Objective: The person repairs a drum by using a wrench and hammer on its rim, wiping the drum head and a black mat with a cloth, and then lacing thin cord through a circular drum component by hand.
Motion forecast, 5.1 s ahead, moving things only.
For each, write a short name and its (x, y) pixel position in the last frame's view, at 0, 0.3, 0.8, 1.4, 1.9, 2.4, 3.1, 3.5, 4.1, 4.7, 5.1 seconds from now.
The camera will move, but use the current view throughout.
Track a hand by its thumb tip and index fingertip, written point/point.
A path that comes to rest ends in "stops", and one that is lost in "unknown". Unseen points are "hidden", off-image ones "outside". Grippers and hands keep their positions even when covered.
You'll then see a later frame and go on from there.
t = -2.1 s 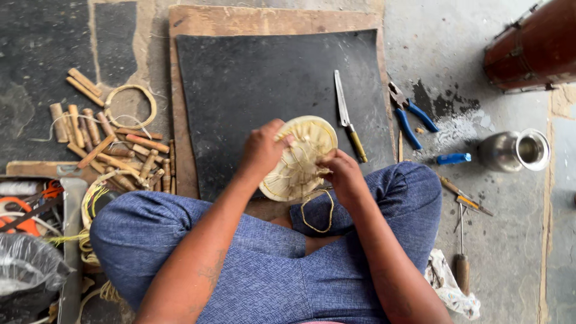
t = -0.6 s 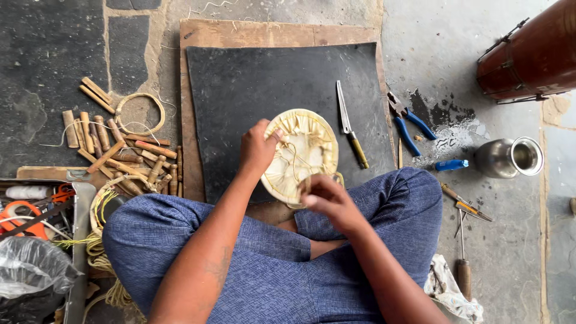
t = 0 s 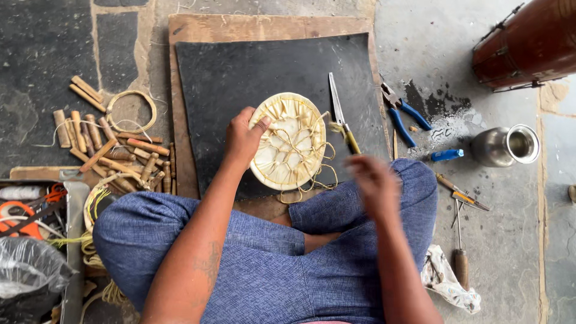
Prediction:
round cream hide drum head: (287, 141) (303, 150) (282, 130) (303, 142) (279, 146) (285, 154) (290, 169) (274, 163) (279, 168) stops
thin yellowish cord: (320, 176) (311, 163) (325, 169) (309, 175) (332, 154) (323, 151) (321, 151) (324, 174) (325, 152) (368, 162) (364, 180)
left hand: (270, 117)/(265, 119) (288, 130)/(282, 131) (265, 113)/(254, 109) (287, 133)/(278, 131) (270, 125)/(261, 122) (272, 128)/(264, 128) (294, 140)/(285, 128) (268, 135)/(259, 118) (276, 142)/(272, 129) stops
right hand: (354, 169)/(353, 160) (305, 171)/(306, 173) (376, 191)/(364, 186) (316, 140)/(320, 143) (489, 163)/(485, 156) (305, 184)/(301, 170) (296, 174)/(301, 171) (374, 207)/(369, 203) (316, 182)/(316, 178) (491, 202)/(491, 191) (305, 166)/(305, 159)

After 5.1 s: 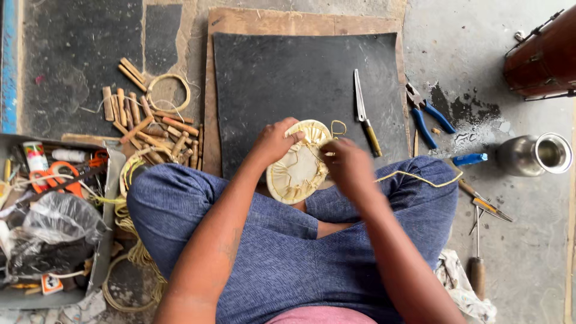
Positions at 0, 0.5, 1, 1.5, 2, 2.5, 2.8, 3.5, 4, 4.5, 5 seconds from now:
thin yellowish cord: (387, 176) (383, 173) (381, 174) (385, 174) (356, 175) (391, 191) (395, 181) (370, 187) (375, 188) (389, 191) (382, 185)
left hand: (304, 133)/(299, 126) (301, 132)/(296, 126) (299, 134)/(295, 125) (303, 133)/(297, 126) (295, 134)/(290, 127) (295, 155)/(301, 152) (286, 113)/(289, 120) (261, 103)/(258, 99) (285, 134)/(284, 130) (290, 131)/(291, 129) (295, 124)/(293, 112)
right hand: (327, 159)/(328, 152) (314, 148)/(320, 148) (306, 144)/(309, 140) (317, 151)/(320, 146) (421, 229)/(411, 218) outside outside (402, 173)/(402, 158) (298, 139)/(302, 136) (302, 142)/(307, 136) (310, 141)/(312, 136)

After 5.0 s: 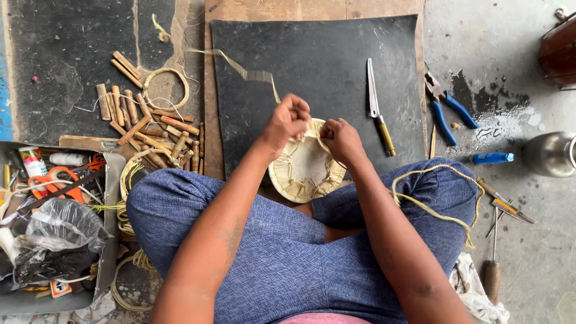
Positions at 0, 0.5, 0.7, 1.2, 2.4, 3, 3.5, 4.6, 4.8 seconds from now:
round cream hide drum head: (308, 161) (310, 160) (307, 162) (308, 163) (325, 153) (335, 151) (320, 148) (330, 160) (330, 166)
thin yellowish cord: (398, 192) (285, 116) (244, 101) (268, 115) (336, 175) (355, 121) (346, 94) (357, 178) (343, 180)
left hand: (306, 125)/(304, 111) (258, 96)/(257, 80) (283, 113)/(295, 106) (315, 147)/(314, 129) (327, 153)/(322, 149) (235, 90)/(228, 96) (334, 149)/(338, 148) (324, 140)/(324, 145) (325, 141)/(321, 143)
right hand: (321, 140)/(324, 135) (309, 143)/(312, 133) (308, 141)/(310, 135) (305, 150)/(308, 139) (329, 167)/(333, 124) (453, 77)/(444, 62) (344, 149)/(350, 146) (359, 172)/(361, 166) (337, 189)/(345, 173)

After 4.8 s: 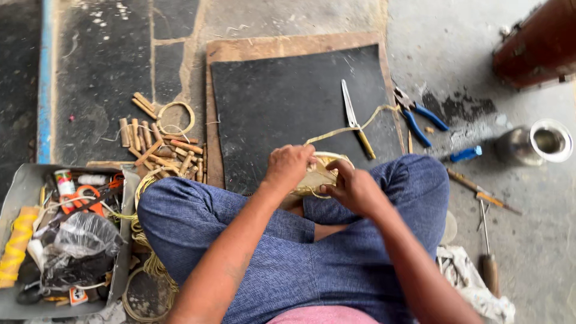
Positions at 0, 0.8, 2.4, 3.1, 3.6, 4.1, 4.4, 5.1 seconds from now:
round cream hide drum head: (317, 175) (317, 170) (307, 169) (306, 171) (311, 165) stops
thin yellowish cord: (328, 184) (336, 181) (356, 197) (333, 270) (355, 166) (338, 167) (342, 167) (312, 186)
left hand: (310, 153)/(307, 156) (314, 151)/(301, 153) (297, 144)/(292, 145) (303, 145)/(297, 151) (299, 137)/(293, 141) (305, 141)/(296, 147) (298, 134)/(289, 142) (302, 135)/(294, 144)
right hand: (323, 193)/(330, 179) (367, 199)/(366, 181) (407, 262)/(416, 252) (333, 156)/(338, 154) (425, 208)/(418, 190) (345, 170)/(343, 154) (346, 163)/(348, 156) (320, 161)/(328, 146)

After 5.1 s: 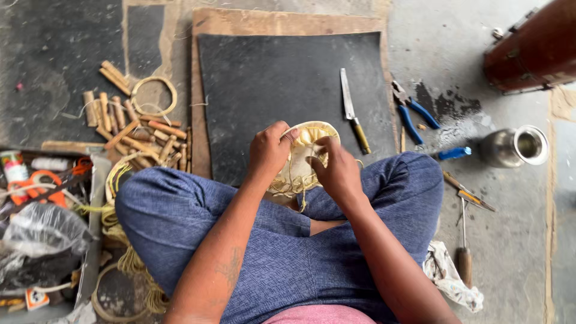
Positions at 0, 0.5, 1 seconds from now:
round cream hide drum head: (301, 158) (280, 123) (306, 149)
thin yellowish cord: (304, 184) (357, 137) (318, 216)
left hand: (296, 129)/(286, 138) (254, 102)/(248, 109) (283, 130)/(281, 136)
right hand: (314, 158)/(323, 143) (454, 238)/(450, 219) (321, 132)/(328, 126)

